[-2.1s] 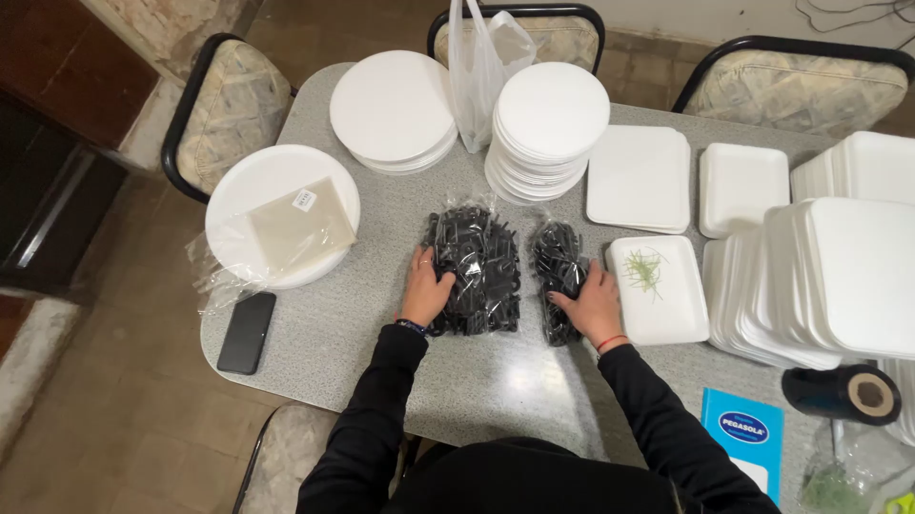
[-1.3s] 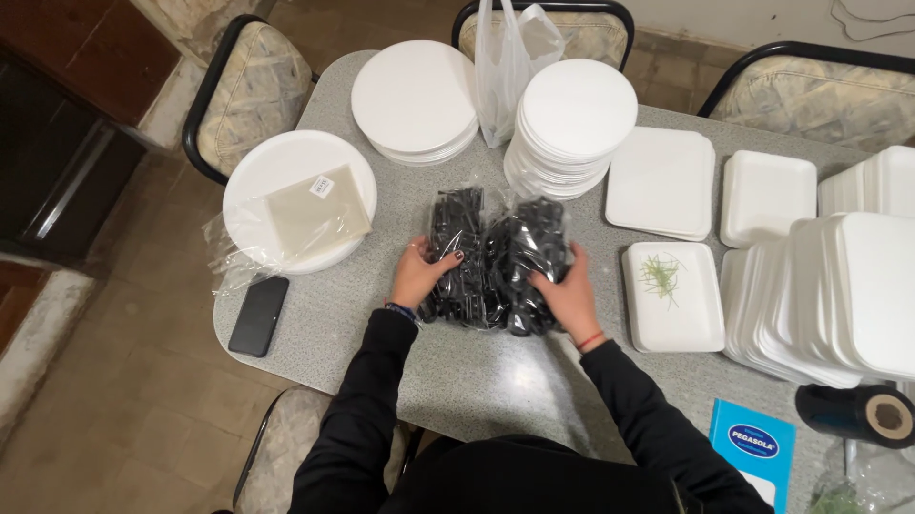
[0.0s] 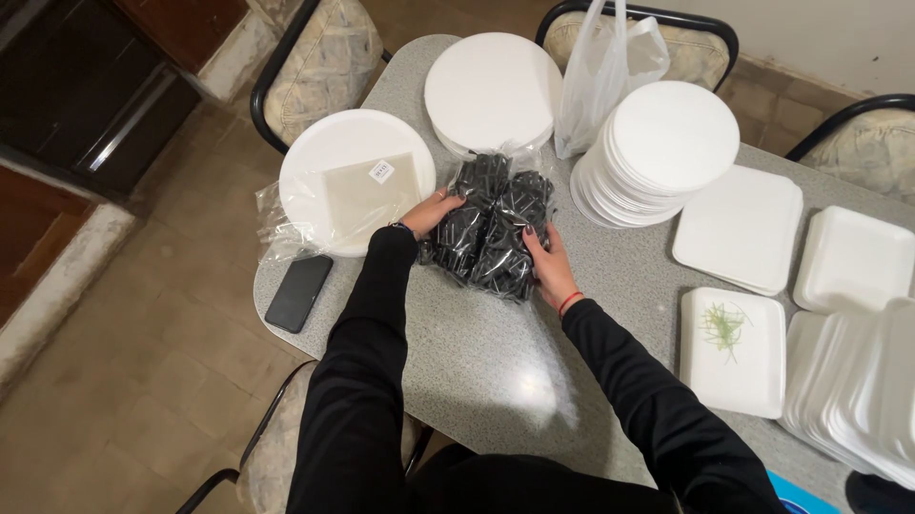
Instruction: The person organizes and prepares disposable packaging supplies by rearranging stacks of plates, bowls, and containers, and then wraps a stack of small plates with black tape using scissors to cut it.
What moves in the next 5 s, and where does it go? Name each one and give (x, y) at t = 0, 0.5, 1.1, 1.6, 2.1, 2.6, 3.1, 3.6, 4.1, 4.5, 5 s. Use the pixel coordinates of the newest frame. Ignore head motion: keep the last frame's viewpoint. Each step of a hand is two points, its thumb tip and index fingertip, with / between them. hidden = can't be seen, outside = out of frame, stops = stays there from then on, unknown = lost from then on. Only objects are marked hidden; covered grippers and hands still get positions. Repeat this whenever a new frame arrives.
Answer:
clear bag of black plastic pieces: (467, 214) (473, 195) stops
clear bag of black plastic pieces: (483, 243) (470, 230) stops
pack of clear cellophane bags: (367, 197) (367, 197) (365, 189) (379, 189) (394, 164) (601, 227) (643, 369) (638, 364) (542, 375) (470, 364) (462, 353)
left hand: (461, 199)/(447, 190) (305, 207)/(250, 215) (336, 212)/(321, 200) (346, 194)/(334, 157) (364, 152)/(358, 124) (567, 226)/(567, 220) (653, 381)/(714, 346) (578, 352)/(587, 309) (508, 353)/(512, 325) (445, 345)/(442, 334) (305, 211)/(271, 215)
right hand: (530, 231)/(540, 220) (573, 265)/(569, 259) (554, 326)/(556, 323) (562, 371)/(560, 372) (573, 356)/(573, 351) (622, 330)/(699, 281) (635, 388)/(626, 378) (659, 376)/(661, 347) (563, 395)/(560, 366) (498, 370)/(496, 358) (510, 359)/(522, 348)

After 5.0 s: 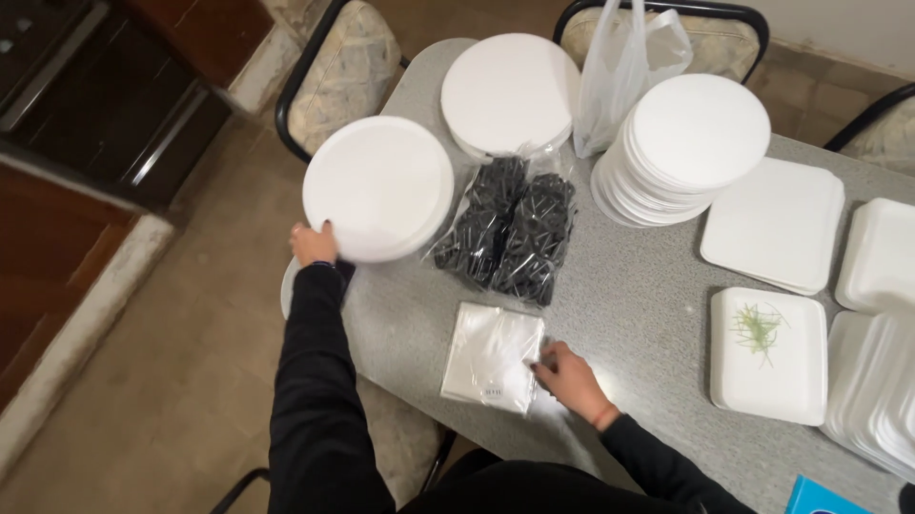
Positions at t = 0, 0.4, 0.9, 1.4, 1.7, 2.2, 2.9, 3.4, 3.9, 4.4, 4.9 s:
clear bag of black plastic pieces: (483, 218) (483, 218) (483, 218) (483, 218) (483, 218) (483, 218) (447, 199) (412, 184) (413, 175) (396, 182) (409, 184)
clear bag of black plastic rings: (538, 237) (538, 237) (538, 237) (538, 237) (532, 231) (525, 224) (491, 210) (498, 226) (498, 226) (498, 226) (503, 234)
stack of large rimmed white foam plates: (377, 188) (373, 192) (365, 172) (407, 148) (622, 285) (716, 339) (680, 336) (660, 335) (642, 323) (618, 313) (628, 316)
left hand: (329, 222)/(297, 226) (325, 214)/(322, 223) (307, 188)/(306, 188) (335, 250)/(317, 225) (507, 312)/(511, 285) (580, 274)/(575, 262) (529, 265)/(536, 238) (430, 180)/(423, 161) (417, 206)/(418, 174) (425, 223)/(419, 200) (425, 203)/(413, 182)
right hand: (535, 367)/(547, 355) (575, 381)/(580, 374) (577, 374)/(582, 364) (617, 349)/(617, 322) (701, 366)/(706, 329) (776, 406)/(795, 387) (744, 397)/(762, 377) (721, 388)/(737, 367) (701, 369)/(716, 354) (668, 357)/(723, 361) (506, 242)/(553, 224)

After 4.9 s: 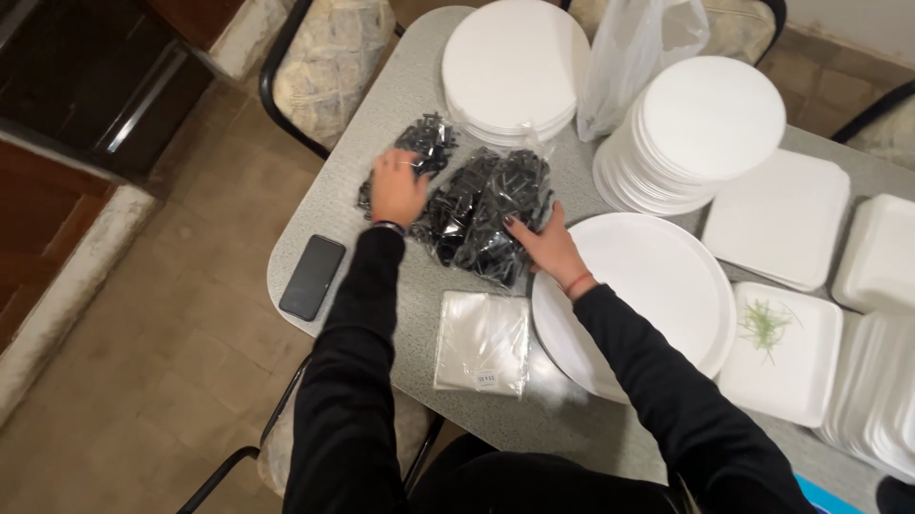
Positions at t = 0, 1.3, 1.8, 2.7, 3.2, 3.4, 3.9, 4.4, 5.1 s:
clear bag of black plastic pieces: (412, 160) (399, 146) (402, 140) (391, 148) stops
clear bag of black plastic pieces: (453, 214) (439, 187) stops
clear bag of black plastic rings: (506, 214) (486, 209) (474, 198) stops
pack of clear cellophane bags: (482, 343) (482, 343) (482, 343) (482, 343) (471, 337) (454, 334) (407, 307) stops
stack of large rimmed white foam plates: (635, 304) (635, 304) (635, 304) (635, 304) (635, 304) (635, 304) (635, 304) (639, 299) (617, 334)
left hand: (428, 179)/(415, 158) (395, 167)/(388, 131) (404, 165)/(393, 123) (418, 235)/(410, 202) (450, 342)/(423, 334) (428, 337)/(417, 330) (390, 290)/(369, 275) (557, 257)/(556, 232) (523, 301)/(511, 276)
right hand: (510, 222)/(558, 205) (494, 217)/(523, 191) (476, 206)/(503, 170) (579, 340)/(575, 328) (508, 401)/(508, 368) (509, 408)/(504, 372) (617, 430)/(611, 418) (680, 376)/(675, 369) (670, 403)/(713, 355)

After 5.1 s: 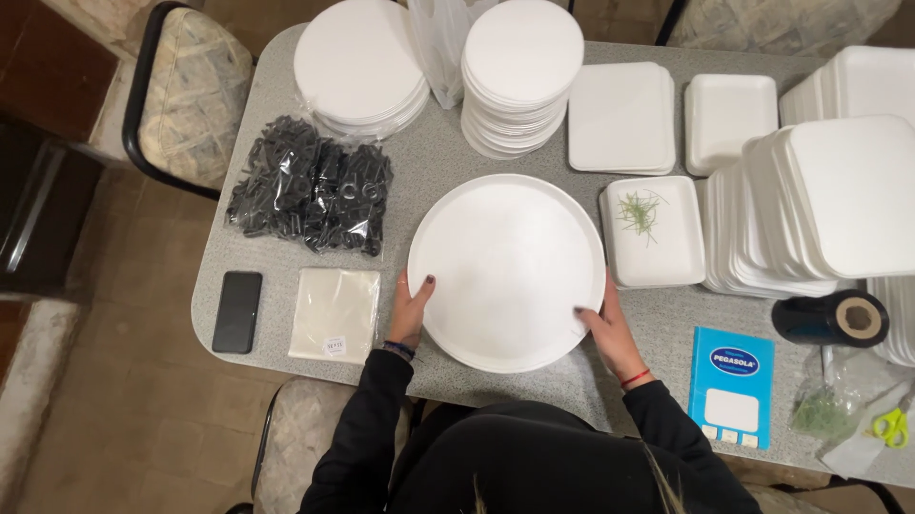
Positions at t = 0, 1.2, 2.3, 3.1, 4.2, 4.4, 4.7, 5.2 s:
stack of large rimmed white foam plates: (506, 273) (477, 263) stops
white plastic carrier bag: (442, 43) (442, 43) (312, 58) (293, 293) (284, 313) stops
tall stack of small white foam discs: (519, 71) (519, 71) (519, 71) (519, 71) (503, 80) (495, 79) (491, 81) (524, 66)
left hand: (432, 278)/(418, 261) (423, 270)/(398, 242) (374, 226)/(281, 189) (314, 298)/(306, 284) (429, 94)/(447, 106) (433, 94)/(447, 107) (421, 80)/(449, 90) (435, 75)/(469, 81)
right hand: (581, 316)/(603, 261) (541, 153)/(554, 129) outside (520, 248)/(526, 233) (563, 75)/(546, 106) (553, 81)/(546, 105) (552, 87)/(544, 103) (594, 82)/(573, 94)

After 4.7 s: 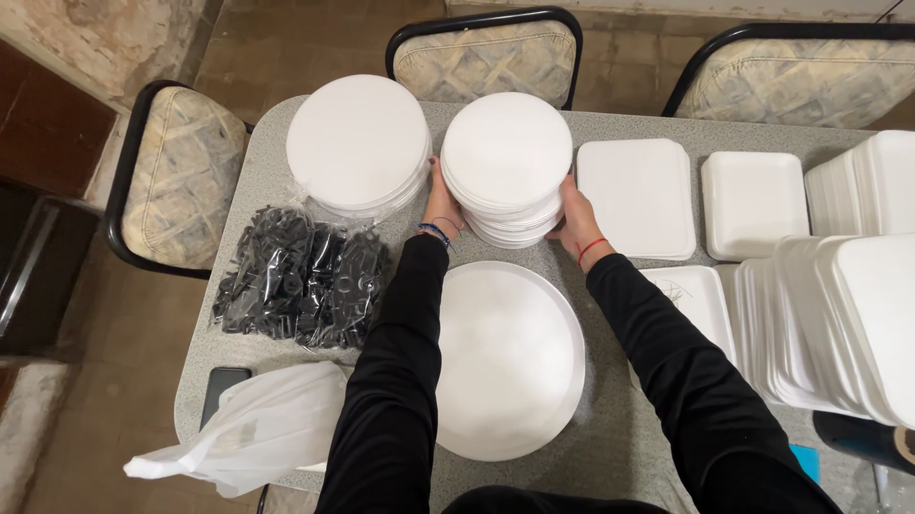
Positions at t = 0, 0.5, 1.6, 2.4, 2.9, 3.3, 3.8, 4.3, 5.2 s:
stack of large rimmed white foam plates: (490, 360) (490, 360) (490, 360) (490, 360) (506, 279) (511, 208) (518, 186) stops
tall stack of small white foam discs: (505, 164) (547, 167) (690, 480) (697, 499) (697, 499) (697, 499) (697, 499) (678, 471) (472, 320)
left hand: (429, 157)/(456, 160) (448, 165)/(480, 161) (582, 420)/(599, 417) (450, 432)/(455, 442) (467, 340)/(481, 341) (480, 265)/(490, 270) (516, 270)/(512, 273) (580, 415)/(592, 412) (403, 316)/(432, 304)
right hand: (568, 171)/(557, 179) (619, 180)/(591, 181) (741, 498)/(709, 473) (829, 423)/(809, 398) (742, 480)/(767, 425) (736, 485)/(763, 436) (788, 479)/(782, 442) (757, 476)/(717, 464) (547, 309)/(522, 311)

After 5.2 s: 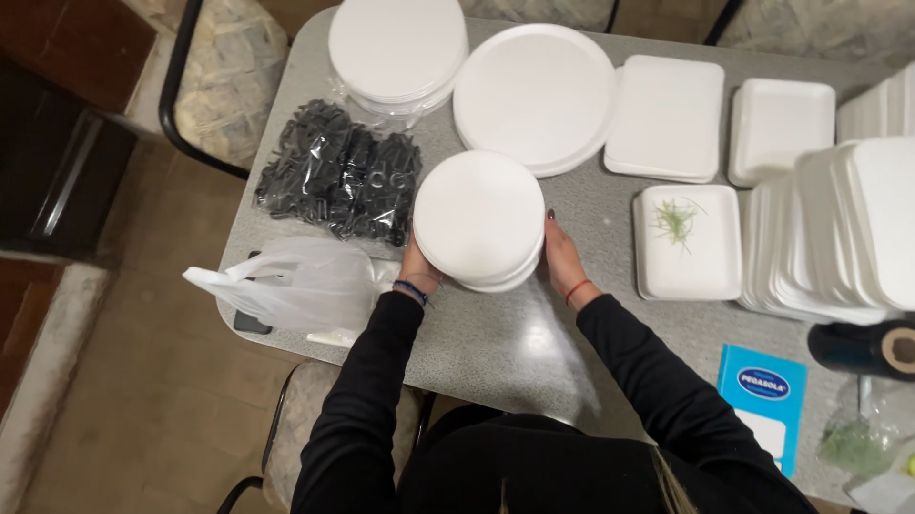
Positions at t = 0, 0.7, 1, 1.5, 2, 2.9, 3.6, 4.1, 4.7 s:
tall stack of small white foam discs: (479, 218) (459, 205) (478, 214) stops
short batch of small white foam discs: hidden hidden (461, 191) (522, 206) (615, 273) (576, 290) (587, 291) stops
left hand: (414, 216)/(443, 212) (383, 215)/(401, 201) (419, 210)/(398, 187) (477, 236)/(437, 172) (583, 302)/(558, 244) (596, 318)/(553, 249) (597, 313)/(552, 248) stops
right hand: (552, 213)/(528, 220) (515, 197)/(513, 217) (511, 205)/(506, 213) (568, 226)/(574, 194) (615, 317)/(672, 281) (594, 328)/(597, 304) (626, 323)/(629, 292) (590, 333)/(623, 296) (622, 317)/(649, 277)

